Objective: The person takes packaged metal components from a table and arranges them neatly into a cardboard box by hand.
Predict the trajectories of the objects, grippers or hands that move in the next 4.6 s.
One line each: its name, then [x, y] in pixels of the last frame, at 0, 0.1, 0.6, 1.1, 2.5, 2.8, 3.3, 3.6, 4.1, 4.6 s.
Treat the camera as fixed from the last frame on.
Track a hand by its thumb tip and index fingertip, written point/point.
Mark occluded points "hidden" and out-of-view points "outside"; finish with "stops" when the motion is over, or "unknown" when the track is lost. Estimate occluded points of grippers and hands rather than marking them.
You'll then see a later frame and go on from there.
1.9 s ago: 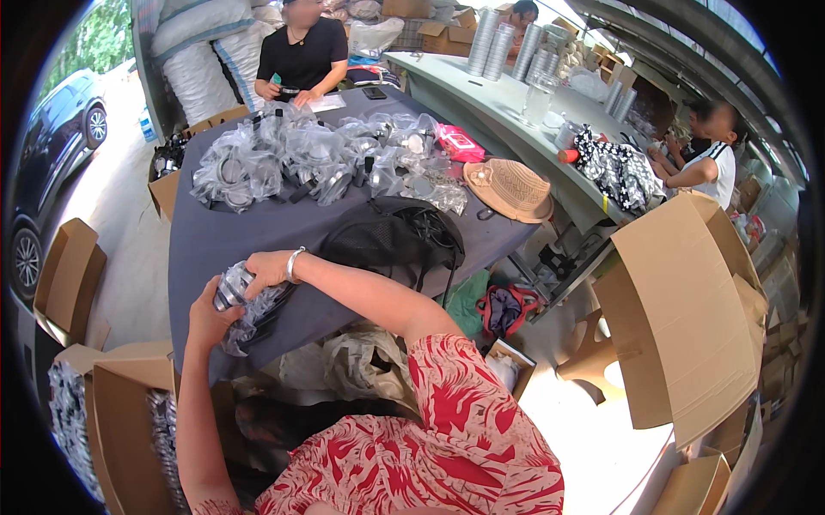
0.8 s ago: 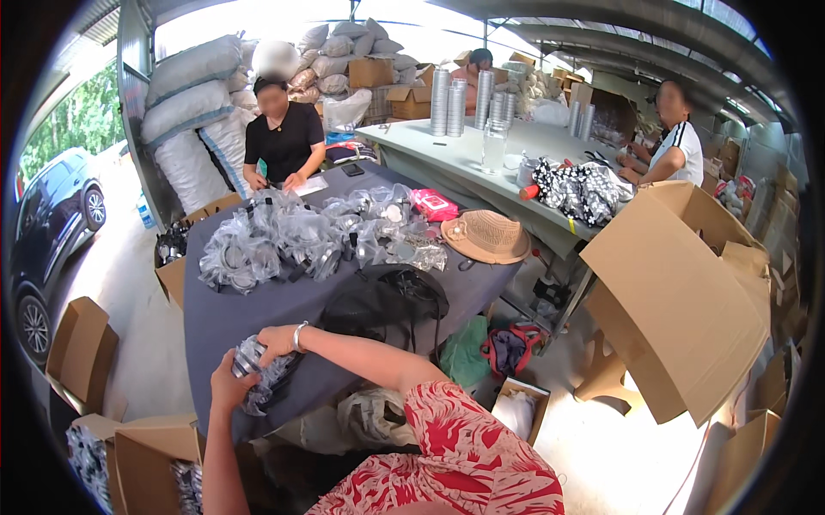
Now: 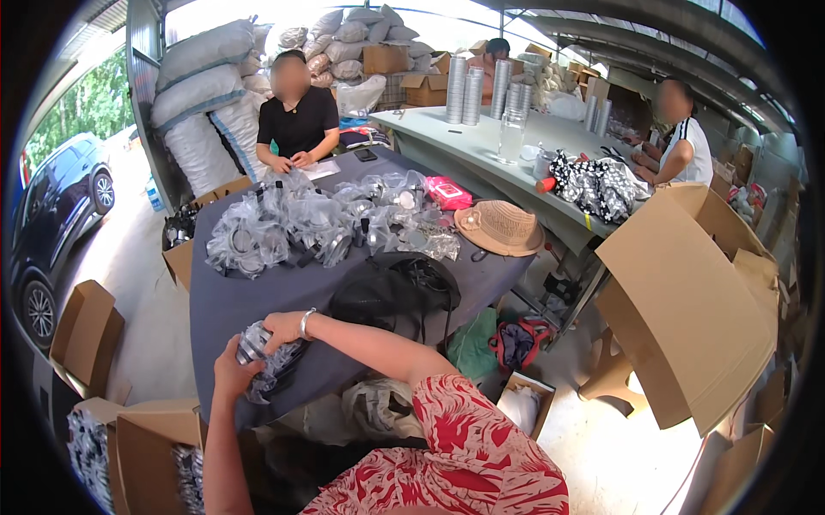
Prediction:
stack of plastic-wrapped metal components: [262, 354] [262, 354] [262, 354] [262, 352] [275, 338] [272, 347] [276, 347] [270, 339] [279, 346] [270, 355]
right hand: [271, 356]/[269, 345] [272, 355]/[269, 344] [273, 356]/[269, 344] [272, 354]/[266, 343] [212, 481]/[189, 491] [194, 505]/[167, 485] [174, 467]/[139, 393] [431, 230]/[363, 170] unknown

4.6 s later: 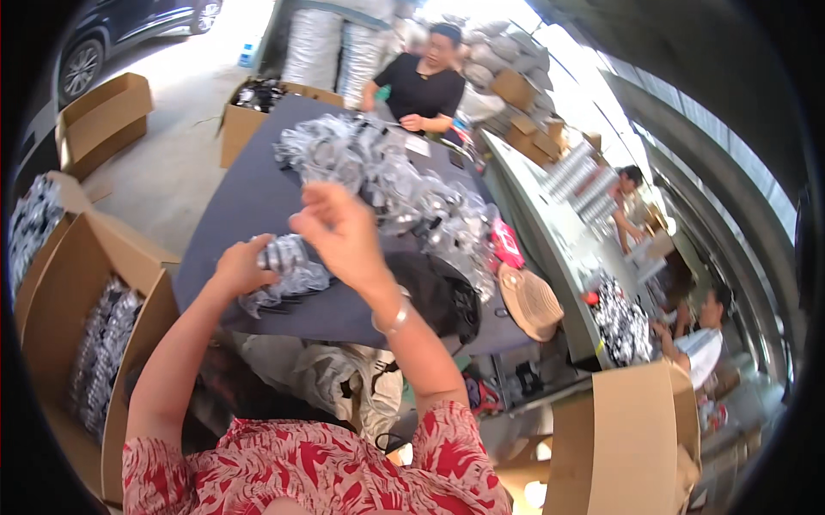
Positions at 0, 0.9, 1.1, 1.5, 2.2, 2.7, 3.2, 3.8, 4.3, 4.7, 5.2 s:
stack of plastic-wrapped metal components: [285, 268] [293, 262] [281, 263] [280, 262] [278, 261] [258, 256] [123, 247] [121, 352] [147, 386] [154, 389] [152, 395]
left hand: [272, 282]/[266, 237] [286, 273]/[281, 231] [276, 276]/[270, 232] [274, 275]/[269, 231] [271, 274]/[263, 230] [252, 272]/[242, 226] [124, 265]/[105, 227] [124, 364]/[108, 351] [147, 393]/[132, 381] [154, 398]/[134, 383] [156, 404]/[131, 382]
right hand: [291, 224]/[307, 191] [304, 268]/[296, 258] [292, 268]/[289, 260] [290, 267]/[296, 259] [285, 264]/[287, 252] [268, 258]/[272, 245] [130, 244]/[127, 231] [126, 349]/[122, 344] [152, 384]/[149, 381] [162, 390]/[157, 384] [159, 396]/[155, 383]

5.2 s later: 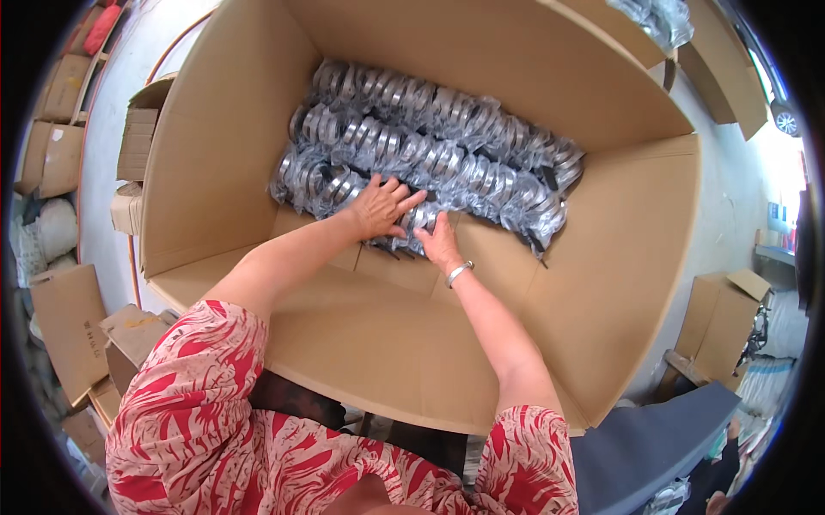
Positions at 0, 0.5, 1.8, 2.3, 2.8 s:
left hand: [400, 237]/[423, 192] [364, 259]/[371, 251] [464, 397]/[489, 392] [531, 485]/[540, 488] [535, 479]/[540, 483]
right hand: [415, 230]/[433, 219] [428, 236]/[436, 232] [460, 423]/[486, 401] outside outside

